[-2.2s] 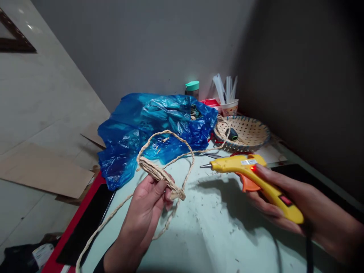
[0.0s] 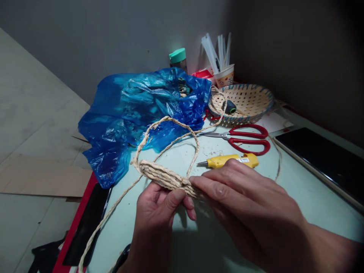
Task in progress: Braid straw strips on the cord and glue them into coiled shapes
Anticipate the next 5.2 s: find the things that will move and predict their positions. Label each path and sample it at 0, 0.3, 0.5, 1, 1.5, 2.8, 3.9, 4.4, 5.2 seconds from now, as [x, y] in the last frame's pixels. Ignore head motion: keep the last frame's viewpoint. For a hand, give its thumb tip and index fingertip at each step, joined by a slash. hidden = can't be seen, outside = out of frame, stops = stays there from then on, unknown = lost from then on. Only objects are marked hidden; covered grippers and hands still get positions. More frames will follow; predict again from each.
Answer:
coiled braided straw cord: [167, 178] [166, 178] [166, 178] [170, 182] [193, 177] [205, 207] stops
left hand: [188, 182]/[183, 186] [186, 183]/[182, 187] [186, 183]/[182, 188] [193, 186]/[192, 197] [184, 197]/[193, 207] [204, 192]/[203, 198] [209, 202]/[212, 196] [209, 205]/[215, 202] [204, 200]/[210, 197]
right hand: [211, 195]/[199, 198] [205, 201]/[186, 182] [204, 201]/[188, 181] [204, 193]/[191, 180] [225, 183]/[207, 175] unknown

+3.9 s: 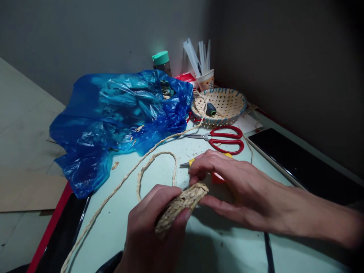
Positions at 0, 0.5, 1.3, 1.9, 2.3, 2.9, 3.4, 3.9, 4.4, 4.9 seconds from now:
coiled braided straw cord: [181, 206] [183, 208] [180, 208] [166, 190] [181, 194] [193, 188] [185, 214] [183, 208] [183, 214] [181, 204]
left hand: [185, 204]/[188, 199] [185, 207]/[191, 203] [182, 203]/[186, 200] [166, 189]/[158, 174] [172, 189]/[174, 178] [143, 185]/[143, 182] [159, 183]/[152, 170] [190, 204]/[180, 170] [192, 211]/[178, 174] [191, 200]/[188, 191]
right hand: [204, 201]/[194, 183] [204, 204]/[198, 186] [201, 198]/[197, 182] [198, 187]/[188, 164] [204, 169]/[196, 170] [208, 150]/[206, 168] [203, 172]/[194, 172] [200, 183]/[207, 191] [204, 189]/[221, 197] [206, 200]/[216, 202]

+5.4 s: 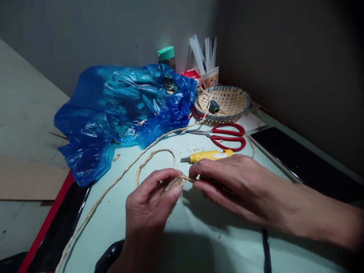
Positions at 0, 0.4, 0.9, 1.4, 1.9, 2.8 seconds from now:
coiled braided straw cord: [175, 187] [163, 198] [174, 207] [155, 198] [147, 191] [145, 195]
left hand: [181, 181]/[179, 176] [173, 178]/[169, 169] [180, 192]/[176, 177] [151, 172]/[149, 164] [140, 168]/[139, 159] [148, 170]/[141, 160]
right hand: [197, 187]/[196, 189] [189, 177]/[183, 174] [173, 156]/[174, 131] [212, 112]/[208, 107] [265, 185]/[294, 217] [226, 227]/[235, 235]

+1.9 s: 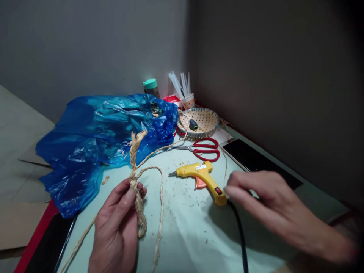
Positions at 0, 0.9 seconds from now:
right hand: [226, 188]/[246, 209] [206, 229]/[215, 236]

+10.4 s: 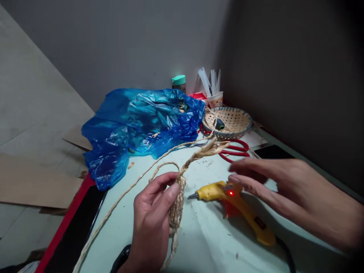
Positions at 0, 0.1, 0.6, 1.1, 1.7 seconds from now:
coiled braided straw cord: [177, 204] [180, 207] [185, 204] [181, 205] [177, 208]
left hand: [179, 180]/[177, 174] [186, 184]/[183, 178] [193, 187]/[190, 184] [189, 183]/[188, 180] [184, 183]/[184, 181]

